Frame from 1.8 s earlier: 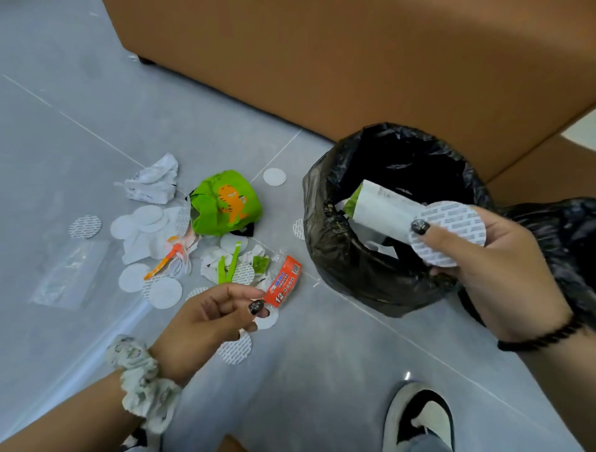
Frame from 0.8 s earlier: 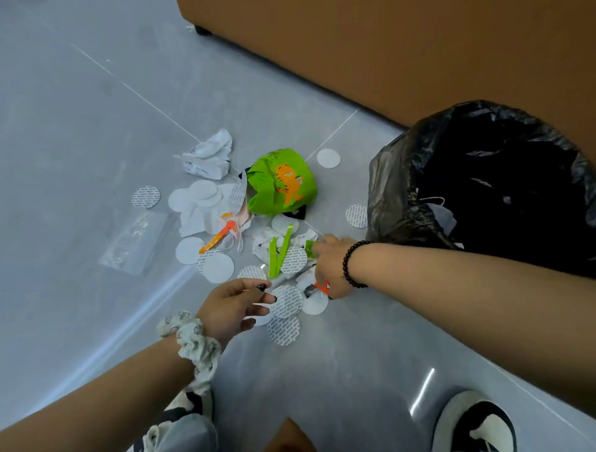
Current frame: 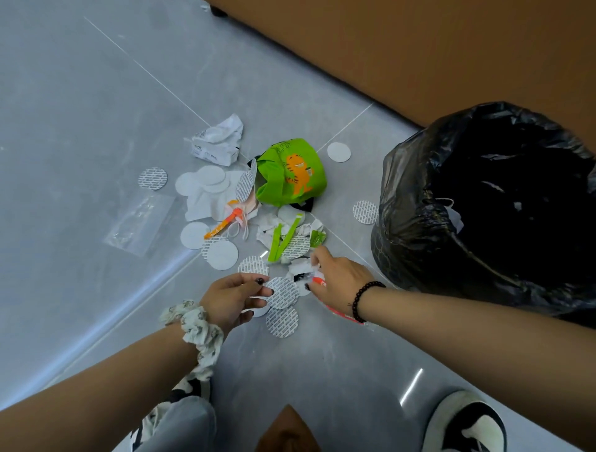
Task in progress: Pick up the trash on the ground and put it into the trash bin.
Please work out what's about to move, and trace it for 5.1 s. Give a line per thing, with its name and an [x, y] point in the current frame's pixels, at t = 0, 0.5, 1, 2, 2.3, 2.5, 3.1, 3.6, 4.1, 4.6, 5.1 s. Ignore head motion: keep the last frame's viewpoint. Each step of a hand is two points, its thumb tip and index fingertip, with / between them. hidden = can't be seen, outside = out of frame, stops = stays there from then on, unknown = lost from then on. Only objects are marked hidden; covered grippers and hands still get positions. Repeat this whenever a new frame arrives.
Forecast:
clear plastic packet with red label: [319, 281] [335, 324] [334, 324] [434, 333] [514, 214] [482, 240] [468, 245] stops
white and printed round seals, plain one on top: hidden hidden hidden hidden hidden [252, 302] [252, 302] [252, 314] [253, 328] [282, 311] [274, 319]
printed and white round seals, printed one on top: [281, 321] [281, 321] [281, 321] [281, 321] [281, 321] [281, 321] [281, 321] [281, 321] [281, 337] [329, 316] [328, 321]
left hand: [259, 285]/[269, 281] [279, 300]/[279, 284] [288, 330]/[277, 289] [331, 294]/[317, 273] [268, 297]/[274, 286] [264, 301]/[264, 286] [247, 313]/[250, 279] [254, 327]/[250, 296] [255, 329]/[252, 318] [279, 321]/[277, 314] [270, 319]/[271, 298]
right hand: [307, 278]/[314, 265] [333, 316]/[329, 290] [339, 314]/[337, 307] [436, 316]/[427, 299] [535, 195]/[533, 174] [484, 209]/[481, 198] [475, 208]/[468, 195] [293, 314]/[297, 303] [284, 333]/[288, 311] [331, 314]/[331, 290] [333, 314]/[331, 303]

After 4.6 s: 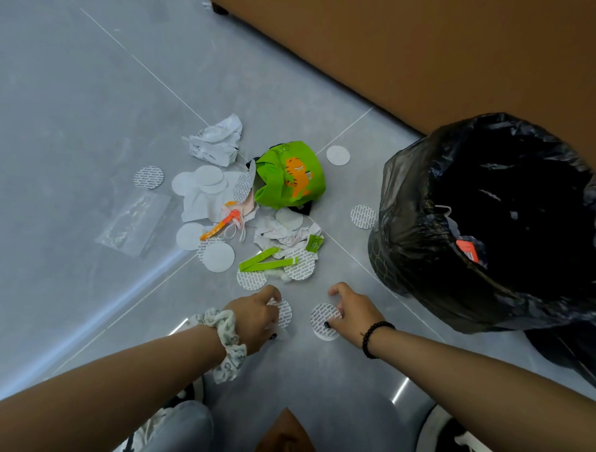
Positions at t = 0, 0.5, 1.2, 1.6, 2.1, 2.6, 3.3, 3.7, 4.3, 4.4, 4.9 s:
green tote bag with black handles: [290, 175] [290, 175] [290, 175] [290, 175] [290, 175] [290, 175] [290, 175] [290, 175] [289, 169] [289, 169] [304, 84]
trash bin with black liner: [489, 222] [489, 222] [489, 222] [489, 222] [522, 246] [524, 298] [517, 347] [529, 357] outside outside hidden
white and printed round seals, plain one on top: [279, 315] [271, 322] [266, 302] [359, 192] [426, 219] [397, 242] [396, 240] [347, 243] [347, 243] [347, 243] hidden
printed and white round seals, printed one on top: [326, 321] [325, 326] [321, 311] [569, 167] hidden hidden hidden [395, 260] stops
left hand: [276, 326]/[274, 318] [267, 323]/[268, 302] [270, 306]/[261, 313] [380, 195]/[368, 198] [470, 237]/[460, 226] [434, 273]/[422, 250] [420, 264]/[406, 237] [320, 197]/[324, 183] [282, 203]/[290, 181] [289, 200]/[293, 178] [295, 121]/[300, 102]
right hand: [328, 319]/[328, 294] [330, 319]/[329, 308] [325, 319]/[339, 318] outside [463, 293]/[483, 248] [458, 363]/[437, 316] [474, 378]/[433, 321] [413, 339]/[391, 322] [393, 292]/[379, 264] [394, 292]/[378, 263] [454, 271]/[430, 254]

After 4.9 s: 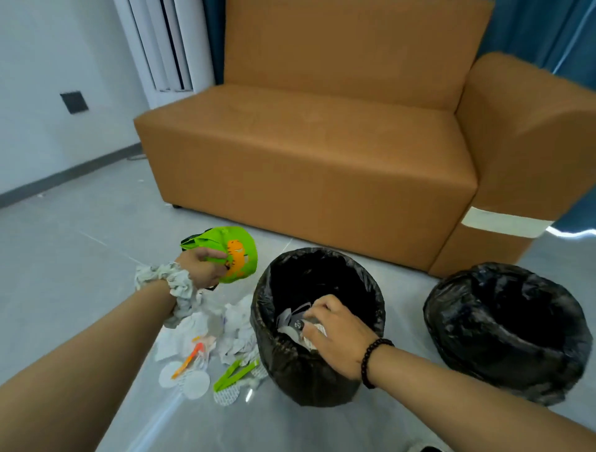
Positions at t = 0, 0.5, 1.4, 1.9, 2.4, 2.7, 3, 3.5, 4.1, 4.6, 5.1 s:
green tote bag with black handles: [224, 253] [340, 332] [270, 345] [254, 375] [275, 349] [261, 345] [256, 353] [249, 309] [279, 287] [273, 279] [284, 286]
left hand: [222, 272]/[224, 262] [251, 327]/[242, 332] [252, 256]/[253, 246] [270, 285]/[273, 230] [258, 260]/[256, 228] [252, 256]/[266, 244] [258, 234]/[245, 344] [244, 267]/[247, 226] [255, 270]/[275, 241] [250, 268]/[254, 230] [255, 271]/[282, 262]
right hand: [298, 320]/[301, 318] [399, 185]/[392, 191] [286, 296]/[272, 210] [306, 296]/[279, 213] [311, 282]/[296, 198] [320, 263]/[302, 223] [314, 251]/[306, 258] [293, 282]/[294, 228] [323, 248]/[321, 219] [304, 282]/[300, 225] [307, 247]/[299, 214]

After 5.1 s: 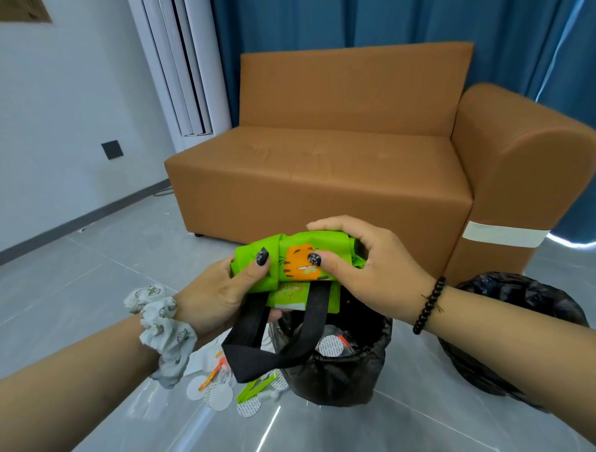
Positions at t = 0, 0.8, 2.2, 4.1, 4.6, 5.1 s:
green tote bag with black handles: [296, 266] [295, 263] [301, 272] [371, 331] [362, 325] [362, 325]
trash bin with black liner: [333, 349] [333, 349] [333, 349] [397, 358] [366, 342] [360, 333]
left hand: [277, 261]/[295, 265] [283, 274]/[284, 253] [294, 285]/[292, 265] [324, 358]/[320, 360] [336, 347]/[334, 354] [323, 339]/[324, 362]
right hand: [312, 250]/[306, 227] [316, 249]/[309, 246] [317, 273]/[312, 265] [370, 343]/[354, 316] [379, 311]/[367, 317] [368, 346]/[362, 348]

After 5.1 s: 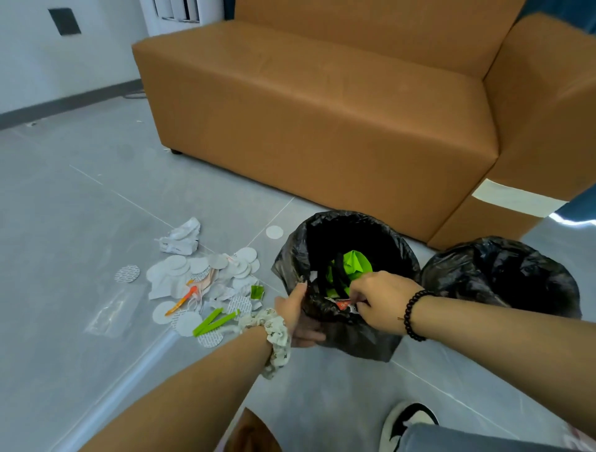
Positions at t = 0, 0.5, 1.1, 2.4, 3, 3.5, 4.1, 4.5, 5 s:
folded green strip: [214, 323] hidden hidden [295, 252] [333, 278] hidden hidden hidden hidden
printed round seal: [210, 337] [210, 337] [210, 337] [210, 337] [210, 337] [212, 334] [228, 333] [280, 282] [329, 266]
left hand: [307, 284]/[304, 305] [247, 319]/[237, 299] [233, 306]/[230, 310] [264, 235]/[269, 234] [223, 287]/[225, 281] [211, 346]/[206, 321] [229, 333]/[220, 331] [270, 290]/[265, 286] [234, 302]/[234, 296]
right hand: [358, 298]/[350, 299] [312, 310]/[313, 289] [307, 305]/[310, 291] [322, 232]/[318, 224] [340, 276]/[335, 268] [333, 290]/[325, 282] [329, 291]/[320, 285] [307, 279]/[304, 264] [344, 266]/[341, 257]

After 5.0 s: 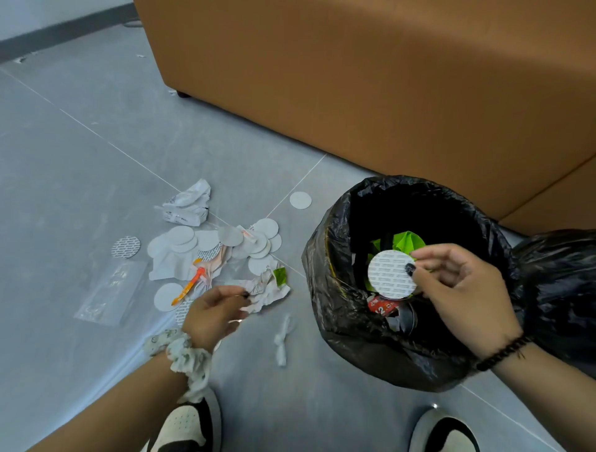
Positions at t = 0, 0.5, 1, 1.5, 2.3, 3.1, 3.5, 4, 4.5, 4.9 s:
printed round seal: [392, 274] [380, 299] [380, 299] [380, 299] [380, 299] [380, 299] [380, 299] [380, 299] [380, 299] hidden
crumpled white paper with green patch: [261, 289] [261, 289] [266, 322] [276, 240] [334, 270] [351, 281] [351, 295] [416, 247] [366, 270] [366, 270]
left hand: [248, 302]/[248, 294] [257, 332]/[261, 307] [244, 341]/[247, 321] [261, 277]/[265, 271] [307, 275]/[299, 276] [332, 315]/[326, 256] [328, 306]/[321, 307] [312, 300]/[309, 274] [311, 307]/[309, 293] [225, 287]/[221, 280]
right hand: [410, 269]/[409, 257] [402, 286]/[394, 278] [402, 289]/[392, 280] [377, 285]/[375, 244] [342, 311]/[329, 291] [359, 309]/[353, 262] [350, 304]/[349, 262] [423, 235]/[426, 238] [407, 265]/[399, 245] [361, 328]/[342, 287]

